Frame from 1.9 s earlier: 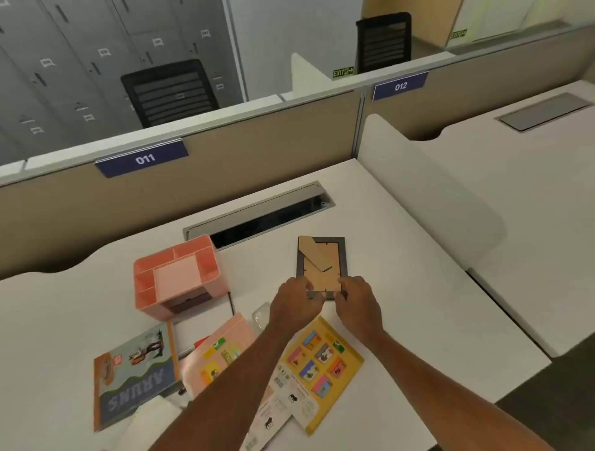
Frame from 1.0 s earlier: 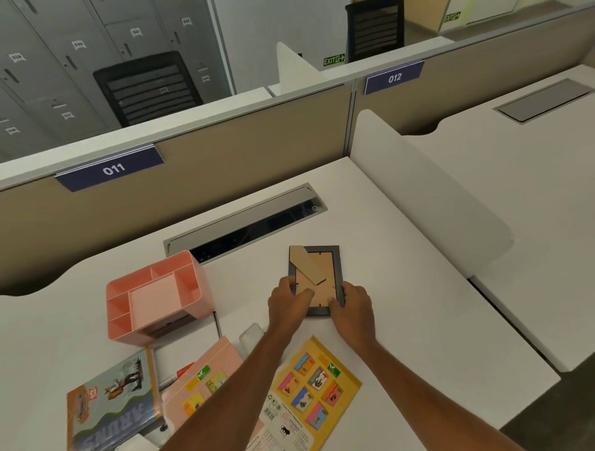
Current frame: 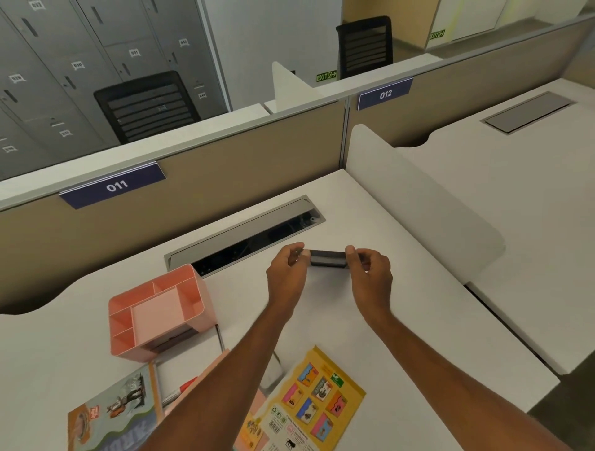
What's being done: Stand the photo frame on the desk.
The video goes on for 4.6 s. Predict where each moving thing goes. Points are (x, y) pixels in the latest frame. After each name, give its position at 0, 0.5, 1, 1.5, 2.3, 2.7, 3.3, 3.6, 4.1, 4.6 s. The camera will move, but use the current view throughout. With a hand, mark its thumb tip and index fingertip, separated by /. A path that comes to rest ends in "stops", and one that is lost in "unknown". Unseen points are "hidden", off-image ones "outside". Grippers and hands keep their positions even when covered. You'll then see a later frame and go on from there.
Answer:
black photo frame: (327, 259) (332, 248) (334, 246) (333, 246) (333, 238) stops
left hand: (304, 251)/(302, 244) (304, 230)/(309, 235) (308, 226)/(311, 230) (308, 222)/(311, 227) (310, 206)/(313, 218) (311, 202)/(316, 211) (314, 200)/(318, 209) (307, 213)/(309, 229) (307, 261)/(303, 246) (309, 268)/(298, 252)
right hand: (352, 249)/(355, 254) (359, 214)/(349, 242) (336, 227)/(337, 245) (344, 241)/(340, 244) (350, 233)/(340, 237) (351, 233)/(341, 237) (349, 233)/(338, 234) (362, 229)/(350, 235) (356, 258)/(358, 250) (354, 257)/(363, 251)

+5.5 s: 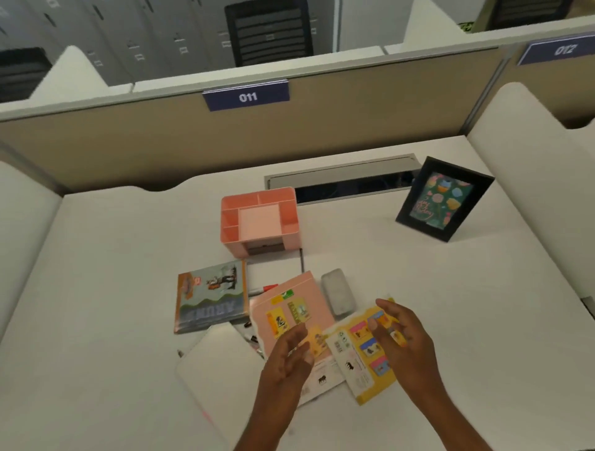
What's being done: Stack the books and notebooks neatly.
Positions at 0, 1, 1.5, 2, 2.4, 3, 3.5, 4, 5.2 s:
pink Aruns notebook: (294, 325) (298, 335) (298, 341) (295, 346) (282, 350) (237, 385) (222, 425) (269, 407) (244, 421)
left hand: (312, 354)/(304, 328) (290, 389)/(277, 349) (289, 395)/(274, 352) (285, 392)/(271, 351) (276, 379)/(268, 349) (254, 353)/(267, 349) (239, 380)/(244, 372) (248, 372)/(258, 362) (235, 313)/(242, 318)
right hand: (373, 323)/(379, 304) (311, 355)/(314, 336) (331, 351)/(334, 342) (330, 338)/(325, 331) (313, 335)/(312, 331) (269, 379)/(262, 370) (243, 439)/(233, 399) (336, 374)/(331, 365) (341, 365)/(338, 359)

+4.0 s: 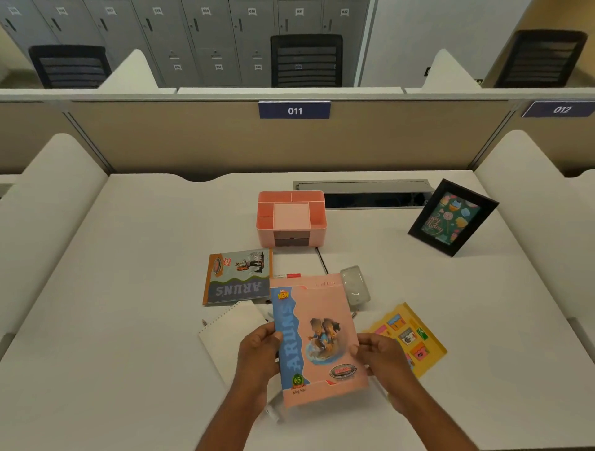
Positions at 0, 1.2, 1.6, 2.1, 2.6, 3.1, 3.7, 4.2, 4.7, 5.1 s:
pink Aruns notebook: (319, 338) (321, 334) (339, 298) stops
gray and orange Aruns notebook: (238, 277) (238, 275) (232, 274) (225, 297) (231, 294) stops
white spiral notepad: (230, 339) (230, 339) (230, 339) (230, 339) (241, 366) (240, 360) (287, 362) (318, 343) stops
left hand: (278, 336)/(287, 329) (264, 291)/(270, 295) (249, 288)/(247, 286) (231, 322)/(233, 324) (224, 361)/(213, 360) (219, 353)/(212, 346) (262, 366)/(262, 350) (289, 362)/(304, 346) (285, 364)/(303, 337) (289, 355)/(299, 347)
right hand: (353, 350)/(349, 342) (356, 345)/(354, 340) (356, 342)/(351, 338) (300, 348)/(293, 344) (266, 338)/(275, 342) (265, 335)/(266, 343) (312, 338)/(313, 337) (346, 329)/(345, 327) (345, 348)/(347, 333) (344, 358)/(348, 337)

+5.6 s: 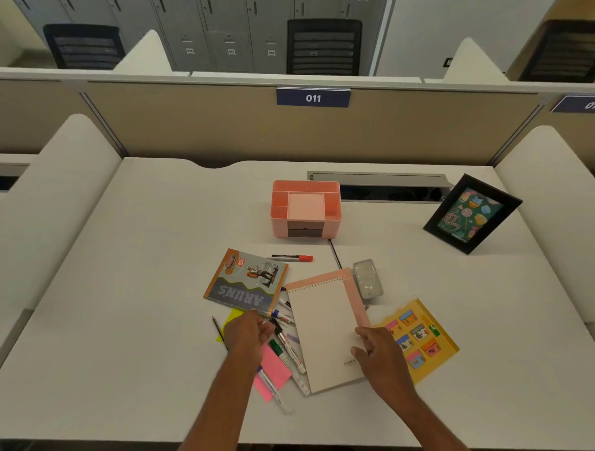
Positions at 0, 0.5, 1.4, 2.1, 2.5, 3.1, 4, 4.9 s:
gray and orange Aruns notebook: (246, 282) (242, 276) (335, 350) (333, 341) stops
yellow notebook: (417, 342) (417, 342) (417, 342) (417, 342) (417, 342) (416, 350) (418, 363) (438, 349)
left hand: (257, 317)/(262, 320) (249, 299)/(246, 296) (304, 368)/(309, 362) (297, 352)/(306, 346) (293, 350)/(292, 339) (431, 392)/(413, 371) (424, 399)/(425, 376) (454, 401)/(442, 355)
right hand: (354, 347)/(356, 329) (356, 344)/(356, 328) (360, 359)/(358, 346) (358, 344)/(365, 342) (384, 339)/(398, 319) (403, 358)/(442, 333) (441, 368)/(458, 360) (459, 350)/(469, 324)

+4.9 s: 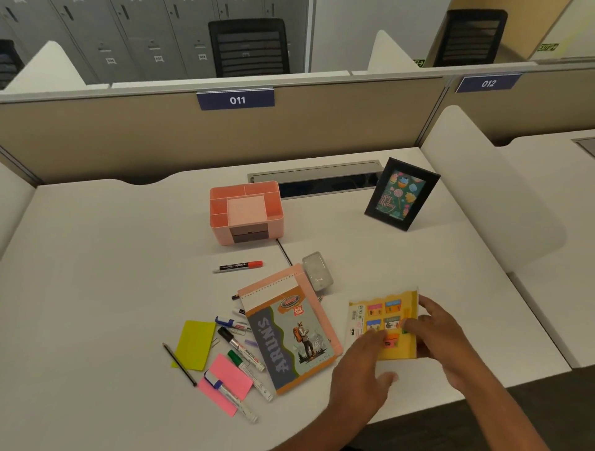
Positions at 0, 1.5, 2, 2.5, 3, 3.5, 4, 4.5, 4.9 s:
pink Aruns notebook: (305, 283) (305, 283) (304, 276) (352, 303) (356, 321) (354, 324) (342, 307) (375, 267) (427, 258)
white spiral notepad: (270, 292) (270, 292) (273, 289) (338, 314) (345, 332) (343, 336) (336, 323) (343, 278) (388, 264)
yellow notebook: (382, 325) (292, 335) (293, 337) (339, 338) (340, 351) (339, 354) (338, 348) (372, 330) (416, 311)
left hand: (401, 370)/(387, 330) (266, 333)/(256, 324) (264, 324)/(263, 322) (304, 338)/(306, 312) (318, 356)/(309, 322) (318, 357)/(307, 327) (313, 356)/(307, 333) (346, 328)/(358, 319) (392, 312)/(393, 301)
right hand: (400, 321)/(406, 296) (318, 320)/(324, 305) (314, 327)/(319, 314) (356, 339)/(364, 314) (349, 357)/(365, 323) (344, 356)/(362, 324) (346, 358)/(362, 325) (376, 330)/(394, 309) (422, 310)/(433, 295)

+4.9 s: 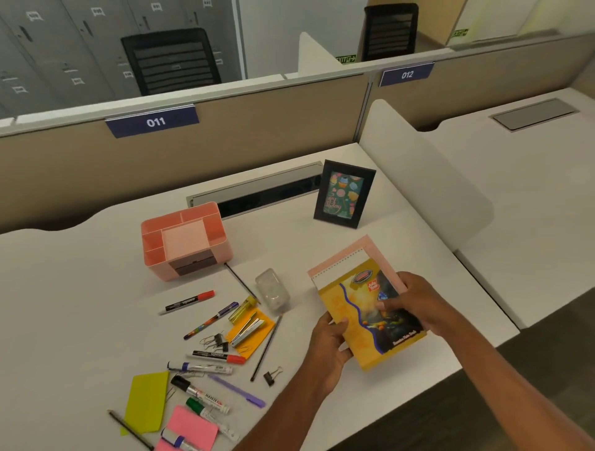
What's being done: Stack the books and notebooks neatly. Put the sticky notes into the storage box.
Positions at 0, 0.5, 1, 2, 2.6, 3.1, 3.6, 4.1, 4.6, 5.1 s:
pink Aruns notebook: (376, 255) (386, 248) (390, 248) (385, 246) (385, 246) (385, 246) (385, 246) (385, 246) hidden hidden
white spiral notepad: (340, 268) (359, 256) (362, 256) (361, 255) (361, 255) (361, 255) (361, 255) hidden hidden hidden
yellow notebook: (372, 312) (386, 293) (388, 291) (378, 296) stops
gray hole punch: (272, 289) (272, 289) (272, 289) (272, 289) (266, 289) (243, 277) (199, 252) (170, 216) (161, 200) (166, 214)
left hand: (348, 319)/(349, 306) (370, 302)/(373, 288) (373, 308)/(377, 293) (306, 305)/(306, 293) (263, 300)/(261, 291) (215, 271)/(232, 278) (189, 269)/(179, 253) (160, 234)/(148, 222) (153, 236)/(140, 223) (183, 253)/(158, 232)
right hand: (378, 310)/(386, 291) (389, 288)/(401, 272) (391, 288)/(405, 274) (308, 291)/(317, 273) (274, 299)/(279, 298) (247, 288)/(245, 280) (193, 256)/(206, 225) (162, 208)/(169, 203) (157, 207)/(149, 194) (163, 220)/(160, 214)

